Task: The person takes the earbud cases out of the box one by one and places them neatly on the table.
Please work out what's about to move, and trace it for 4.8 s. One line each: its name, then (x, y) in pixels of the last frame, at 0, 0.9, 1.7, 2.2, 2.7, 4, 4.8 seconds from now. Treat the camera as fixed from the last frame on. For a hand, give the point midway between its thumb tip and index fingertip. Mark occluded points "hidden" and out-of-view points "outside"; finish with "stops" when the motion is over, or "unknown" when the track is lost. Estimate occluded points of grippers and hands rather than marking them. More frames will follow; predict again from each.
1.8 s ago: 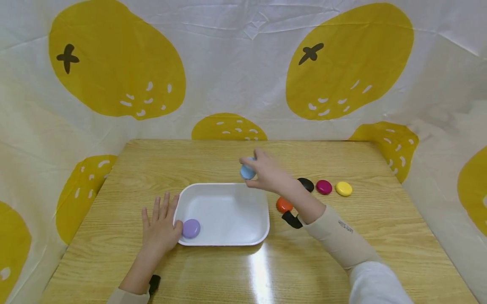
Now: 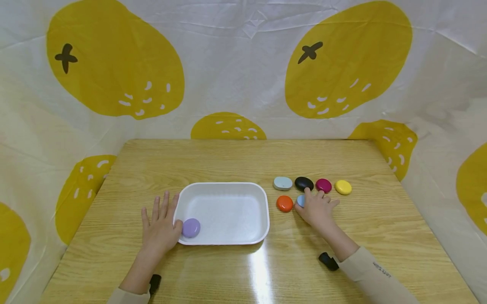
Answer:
round lavender earbud case: (191, 227) (191, 227) (191, 227) (191, 228) (199, 230) (313, 193) (327, 204)
right hand: (302, 199) (237, 190) (192, 232) (187, 235) (192, 236) (309, 195) (325, 204)

